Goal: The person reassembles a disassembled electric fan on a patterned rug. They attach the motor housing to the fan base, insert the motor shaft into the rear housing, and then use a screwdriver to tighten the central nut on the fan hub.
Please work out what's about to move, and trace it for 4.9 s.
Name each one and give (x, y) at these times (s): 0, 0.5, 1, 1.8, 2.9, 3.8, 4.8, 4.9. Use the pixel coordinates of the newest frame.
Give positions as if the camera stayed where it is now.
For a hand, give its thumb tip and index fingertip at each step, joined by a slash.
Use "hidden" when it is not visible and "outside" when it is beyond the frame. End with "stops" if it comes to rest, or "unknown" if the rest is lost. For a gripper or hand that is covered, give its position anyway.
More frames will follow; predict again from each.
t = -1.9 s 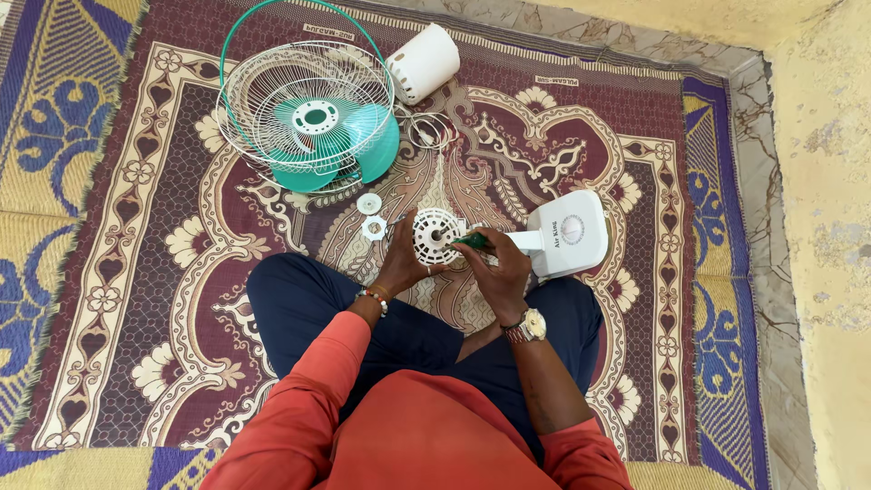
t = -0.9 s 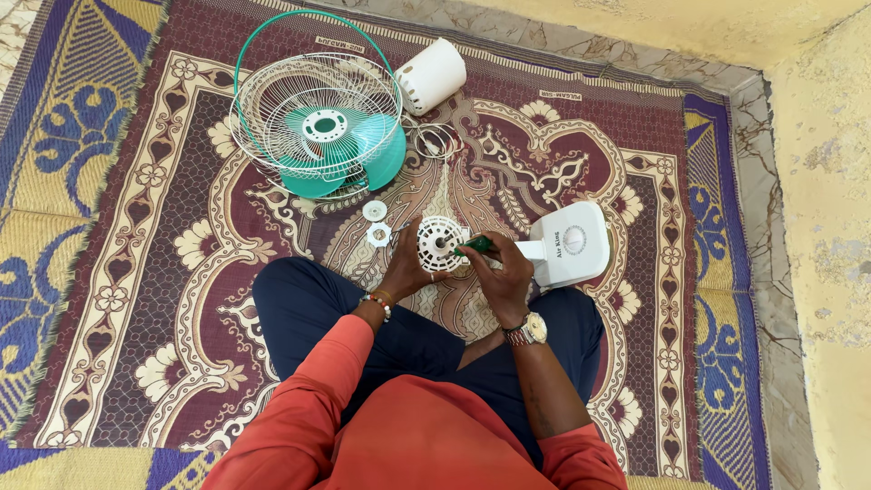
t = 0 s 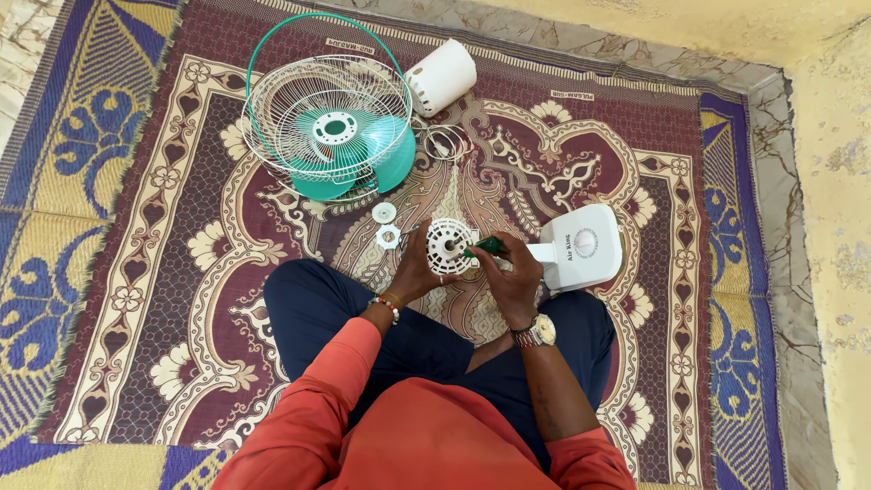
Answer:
green-handled screwdriver: (482, 248) (473, 250) (474, 249) (475, 247) (500, 237) (500, 241) (477, 240) (473, 240)
right hand: (473, 249)/(493, 233) (473, 253)/(472, 236) (475, 251)/(474, 232) (471, 248)/(478, 230) (501, 233)/(518, 221) (496, 238)/(518, 221) (474, 247)/(478, 227) (471, 247)/(475, 229)

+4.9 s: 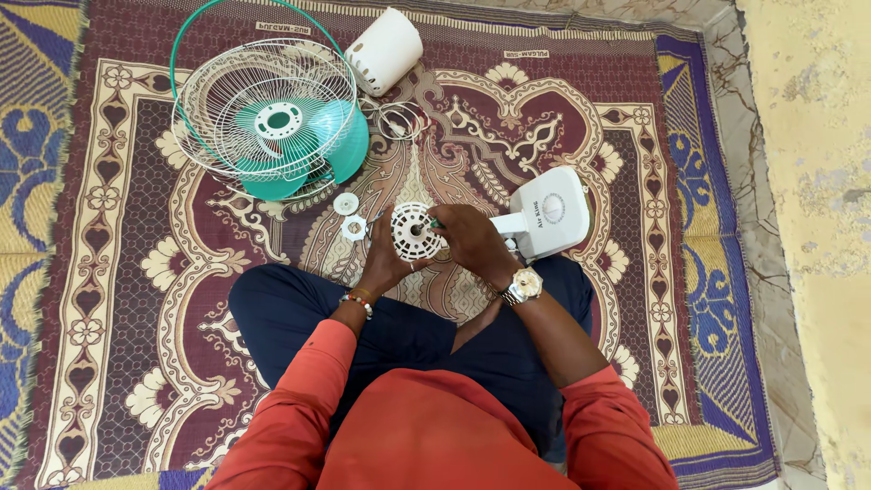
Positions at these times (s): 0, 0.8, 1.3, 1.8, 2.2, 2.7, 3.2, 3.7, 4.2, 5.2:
green-handled screwdriver: (434, 223) (449, 219) (477, 213) (469, 232) (447, 212) (444, 207) (427, 204) (431, 197) (429, 198) (450, 234)
right hand: (434, 230)/(434, 212) (450, 219)/(454, 204) (476, 210)/(480, 195) (468, 229)/(481, 207) (446, 216)/(452, 198) (435, 213)/(447, 193) (427, 210)/(419, 184) (425, 203)/(425, 188) (421, 197)/(423, 183) (449, 237)/(458, 218)

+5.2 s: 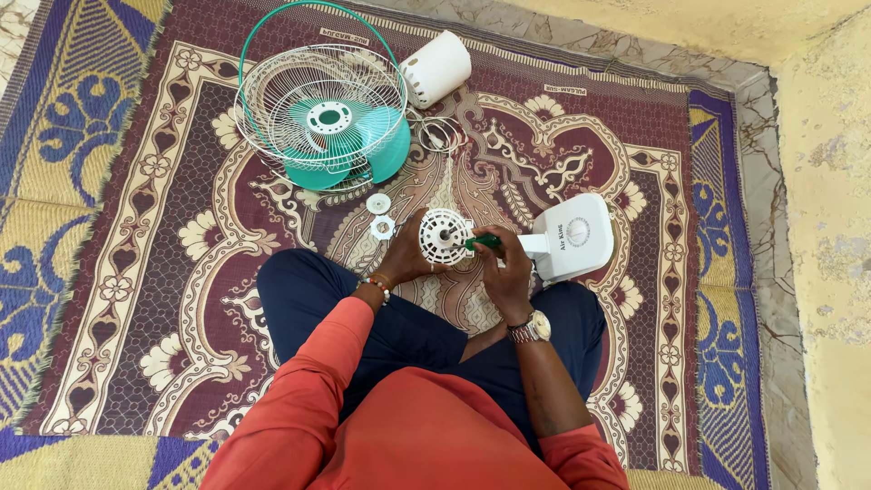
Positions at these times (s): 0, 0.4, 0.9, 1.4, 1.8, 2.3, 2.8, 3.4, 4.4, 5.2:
green-handled screwdriver: (480, 242) (476, 242) (471, 242) (443, 248) (445, 252) (462, 246) (474, 247) (480, 244) (462, 223) (455, 220)
right hand: (479, 245)/(490, 228) (472, 246)/(482, 230) (466, 249)/(472, 229) (442, 269)/(441, 247) (444, 270)/(447, 258) (453, 252)/(456, 241) (462, 249)/(467, 240) (466, 241)/(485, 230) (452, 227)/(472, 195) (454, 219)/(458, 196)

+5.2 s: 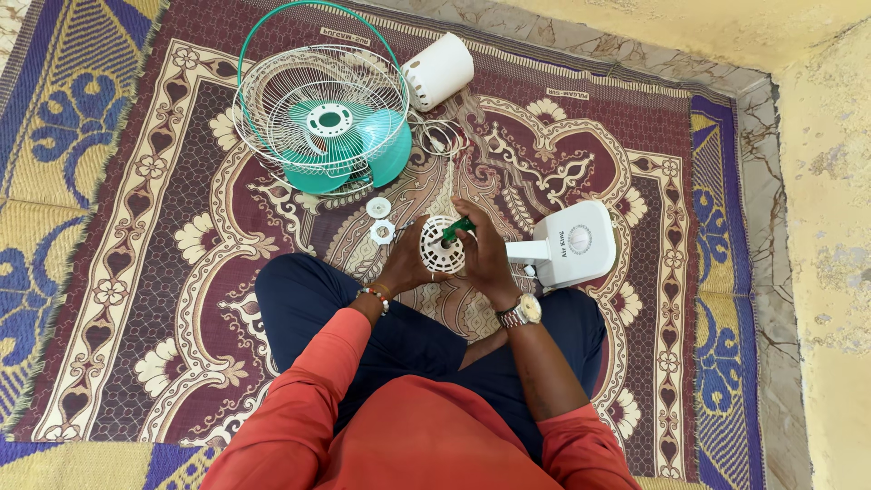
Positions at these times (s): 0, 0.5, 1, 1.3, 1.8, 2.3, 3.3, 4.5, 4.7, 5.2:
green-handled screwdriver: (457, 229) (458, 230) (452, 233) (451, 231) (453, 234) (532, 254) (510, 273) (495, 239) stops
right hand: (456, 227)/(460, 204) (453, 231)/(457, 217) (448, 232)/(451, 219) (447, 229)/(449, 218) (447, 231)/(448, 223) (539, 253)/(550, 235) (508, 270)/(514, 259) (493, 240)/(500, 226) stops

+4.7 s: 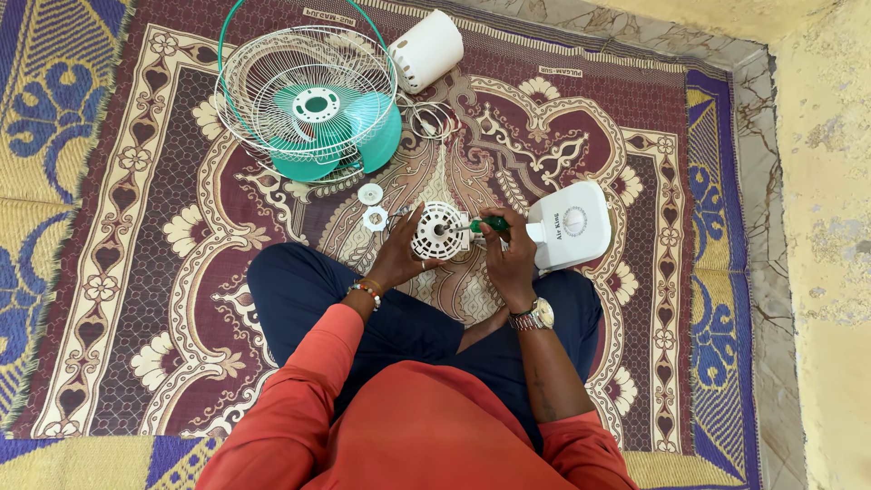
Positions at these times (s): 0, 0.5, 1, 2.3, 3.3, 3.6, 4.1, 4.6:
green-handled screwdriver: (486, 223) (485, 229) (484, 228) (478, 225) (477, 216) (476, 212) (473, 204) (471, 203)
right hand: (483, 223)/(491, 211) (481, 230)/(489, 215) (482, 230)/(487, 216) (475, 220)/(480, 211) (480, 215)/(481, 201) (471, 214)/(486, 198) (467, 204)/(485, 191) (465, 205)/(482, 190)

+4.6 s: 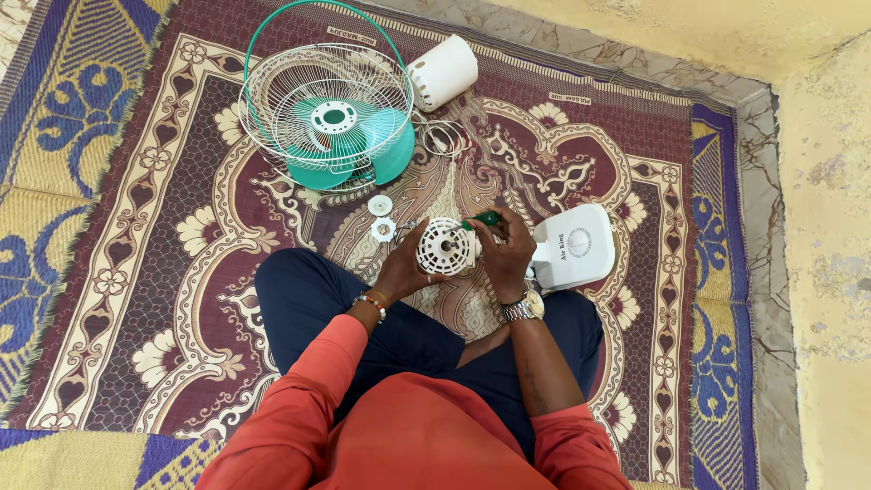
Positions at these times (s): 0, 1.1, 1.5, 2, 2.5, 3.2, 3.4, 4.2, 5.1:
green-handled screwdriver: (479, 220) (466, 218) (466, 221) (477, 213) (466, 234) (453, 226) (451, 226) (480, 255) (480, 250)
right hand: (473, 222)/(491, 208) (467, 219)/(466, 195) (466, 219)/(468, 208) (482, 216)/(485, 204) (460, 234)/(475, 220) (452, 228)/(454, 208) (446, 227)/(454, 210) (476, 255)/(493, 238) (472, 253)/(492, 239)

